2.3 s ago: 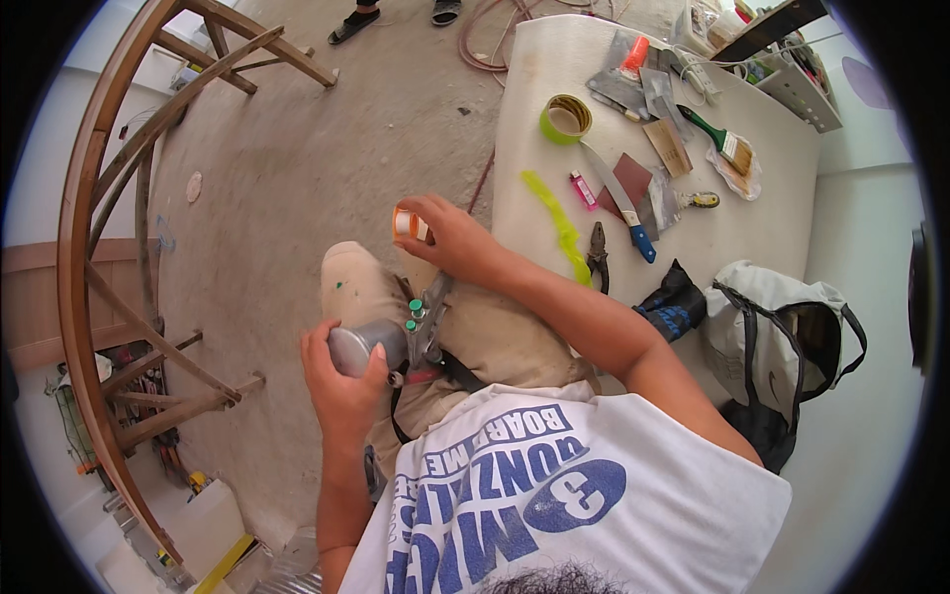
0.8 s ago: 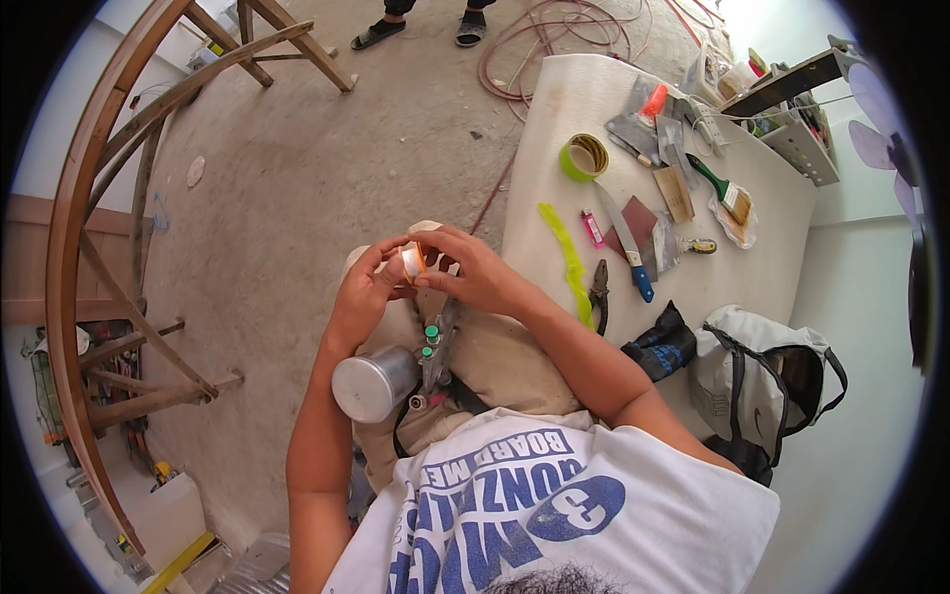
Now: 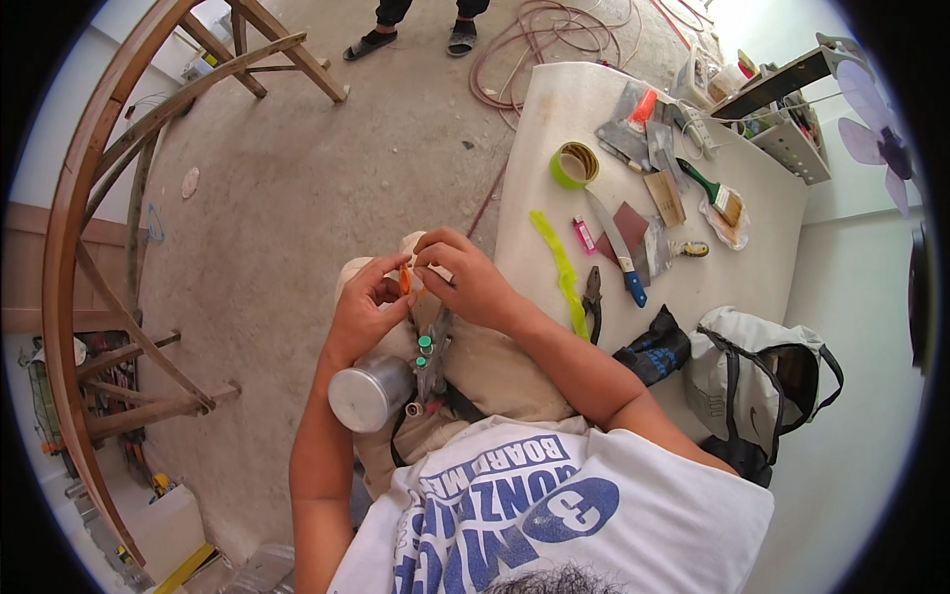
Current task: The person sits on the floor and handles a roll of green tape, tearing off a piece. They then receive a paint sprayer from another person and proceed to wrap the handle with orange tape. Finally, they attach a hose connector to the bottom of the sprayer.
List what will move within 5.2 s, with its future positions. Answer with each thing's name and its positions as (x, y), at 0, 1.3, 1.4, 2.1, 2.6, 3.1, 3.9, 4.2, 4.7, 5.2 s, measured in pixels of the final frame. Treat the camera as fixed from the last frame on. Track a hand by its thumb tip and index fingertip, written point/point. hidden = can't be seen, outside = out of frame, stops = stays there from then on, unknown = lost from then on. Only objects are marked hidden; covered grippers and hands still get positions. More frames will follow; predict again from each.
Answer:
orange spool of white thread seal tape: (408, 278) (413, 260) (414, 262) hidden hidden hidden (481, 288) hidden hidden hidden
left hand: (412, 299)/(409, 258) (400, 267)/(402, 265) (399, 266)/(400, 266) (405, 270)/(406, 262) (402, 268)/(400, 267) (436, 282)/(441, 281) (465, 325)/(466, 301) (452, 338)/(453, 291) (460, 342)/(461, 294) (460, 339)/(463, 298)
right hand: (421, 273)/(422, 264) (423, 271)/(423, 261) (423, 271)/(424, 262) (416, 272)/(411, 256) (415, 278)/(410, 270) (481, 231)/(479, 230) (476, 287)/(467, 282) (478, 303)/(468, 296) (483, 301)/(475, 302) (486, 299)/(478, 302)

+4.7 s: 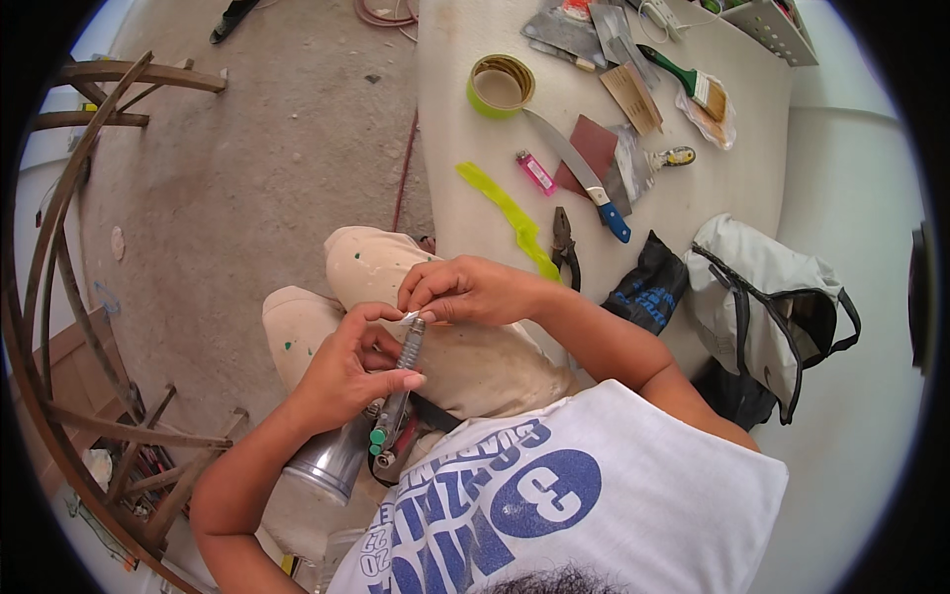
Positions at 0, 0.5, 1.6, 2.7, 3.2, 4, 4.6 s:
silver paint spray gun with cup: (370, 440) (370, 437) (368, 439) (380, 430) (380, 428) (373, 420) (371, 417)
orange spool of white thread seal tape: hidden hidden (444, 335) (456, 323) (445, 321) (423, 311) (397, 310)
left hand: (414, 384)/(397, 317) (413, 381)/(401, 319) (407, 388)/(400, 333) (433, 372)/(427, 326) (432, 371)/(429, 324) (422, 363)/(421, 323) (416, 365)/(409, 330)
right hand: (425, 324)/(416, 325) (427, 325)/(420, 326) (432, 334)/(434, 337) (467, 335)/(430, 316) (455, 331)/(424, 308) (436, 320)/(412, 308) (378, 301)/(401, 301)

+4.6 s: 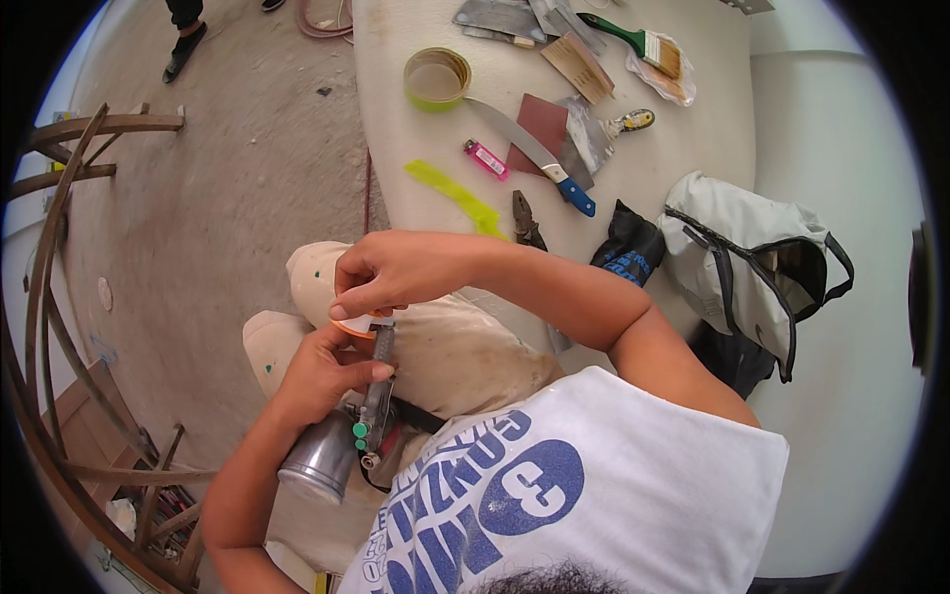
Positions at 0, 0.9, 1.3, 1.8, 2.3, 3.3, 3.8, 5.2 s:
silver paint spray gun with cup: (355, 429) (360, 431) (376, 412) (262, 415) (292, 425) (273, 494) (274, 498) (270, 588)
orange spool of white thread seal tape: (358, 322) (409, 302) (447, 326) hidden hidden (312, 471) (313, 471) (305, 543)
left hand: (389, 373)/(379, 338) (396, 361)/(392, 336) (404, 343)/(402, 335) (391, 400)/(371, 384) (348, 487)/(341, 466) (320, 478)/(301, 475) (309, 486)/(298, 484) (273, 584)/(257, 555)
right hand: (336, 317)/(363, 312) (425, 301)/(396, 288) (457, 324)/(436, 316) (415, 396)/(393, 373) (384, 402)/(372, 387) (313, 473)/(269, 453) (324, 469)/(278, 472) (276, 542)/(269, 536)

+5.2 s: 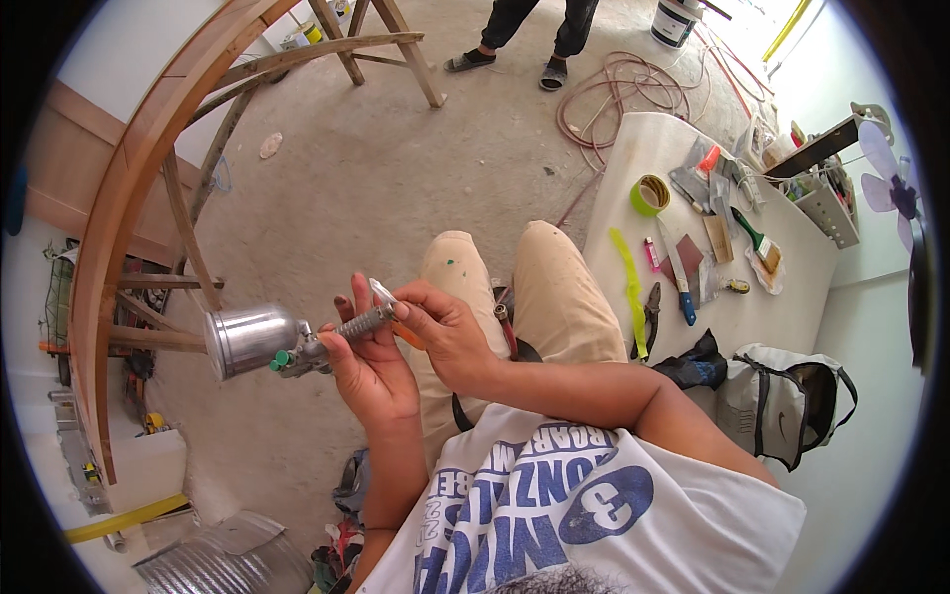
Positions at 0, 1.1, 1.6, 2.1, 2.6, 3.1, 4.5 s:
silver paint spray gun with cup: (297, 347) (303, 381) (295, 386) (299, 414) (290, 395) (282, 386) (290, 383)
orange spool of white thread seal tape: (411, 336) (420, 348) (412, 355) (403, 354) (410, 358) stops
left hand: (318, 341)/(335, 315) (362, 352)/(340, 349) (351, 351)/(331, 349) (353, 361)/(329, 364) (346, 355)/(321, 352) (339, 352)/(318, 356) (349, 358)/(330, 350)
right hand: (398, 306)/(385, 305) (410, 317)/(392, 317) (395, 319)/(380, 322) (385, 324)/(364, 320) (387, 328)/(370, 328) (394, 349)/(373, 327) (402, 351)/(371, 323)

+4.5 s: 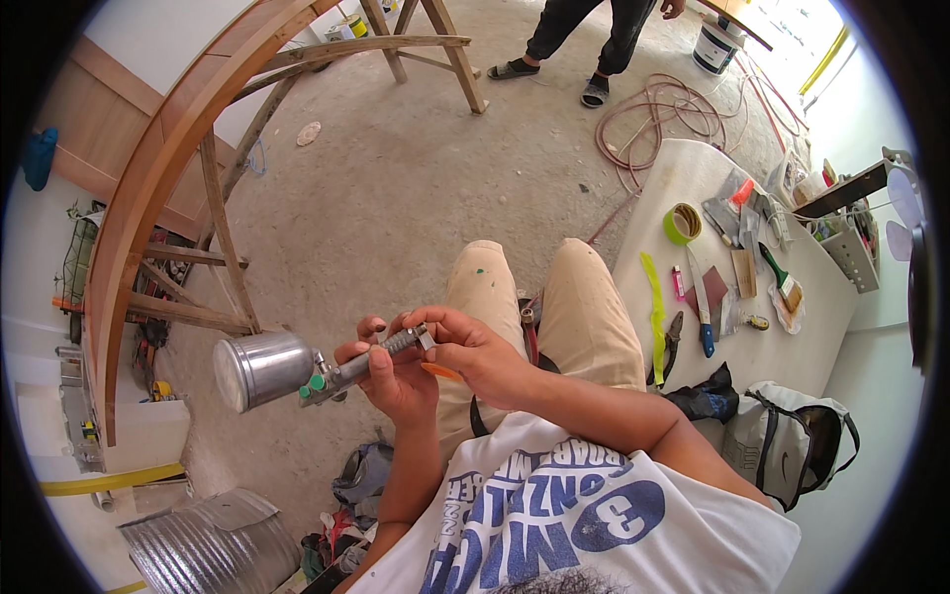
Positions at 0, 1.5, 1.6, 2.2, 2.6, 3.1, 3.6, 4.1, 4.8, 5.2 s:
silver paint spray gun with cup: (315, 374) (303, 371) (302, 370) (312, 351) (310, 352) (306, 352) stops
orange spool of white thread seal tape: (442, 367) (403, 334) (402, 332) (411, 312) (419, 305) (412, 316) (410, 317) (417, 319) (418, 312) (436, 312)
left hand: (377, 357)/(359, 347) (363, 353)/(346, 347) (363, 353)/(347, 346) (377, 343)/(362, 336) (379, 343)/(363, 335) (380, 352)/(365, 342) (360, 358)/(355, 344) stops
right hand: (430, 355)/(402, 325) (421, 357)/(393, 318) (420, 352)/(393, 316) (431, 341)/(411, 323) (439, 334)/(415, 315) (432, 336)/(406, 317) (431, 346)/(400, 317) (431, 344)/(401, 295) (426, 342)/(412, 327) (432, 345)/(417, 330)

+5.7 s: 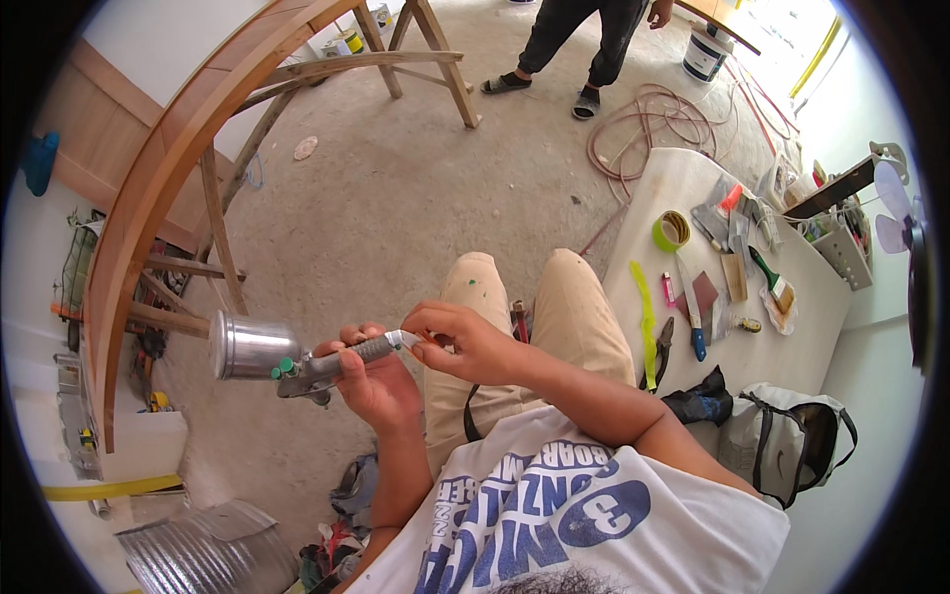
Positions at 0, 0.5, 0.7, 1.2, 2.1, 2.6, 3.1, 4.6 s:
left hand: (347, 357)/(334, 347) (344, 360)/(333, 346) (344, 359)/(335, 347) (353, 367)/(343, 348) (354, 370)/(339, 344) (347, 367)/(326, 342) (348, 367)/(329, 345) (367, 361)/(346, 343)
right hand: (416, 352)/(406, 344) (401, 352)/(399, 364) (403, 347)/(401, 366) (408, 342)/(413, 351) (409, 349)/(410, 349) (408, 354)/(413, 363) (397, 356)/(402, 375) (435, 368)/(419, 355)

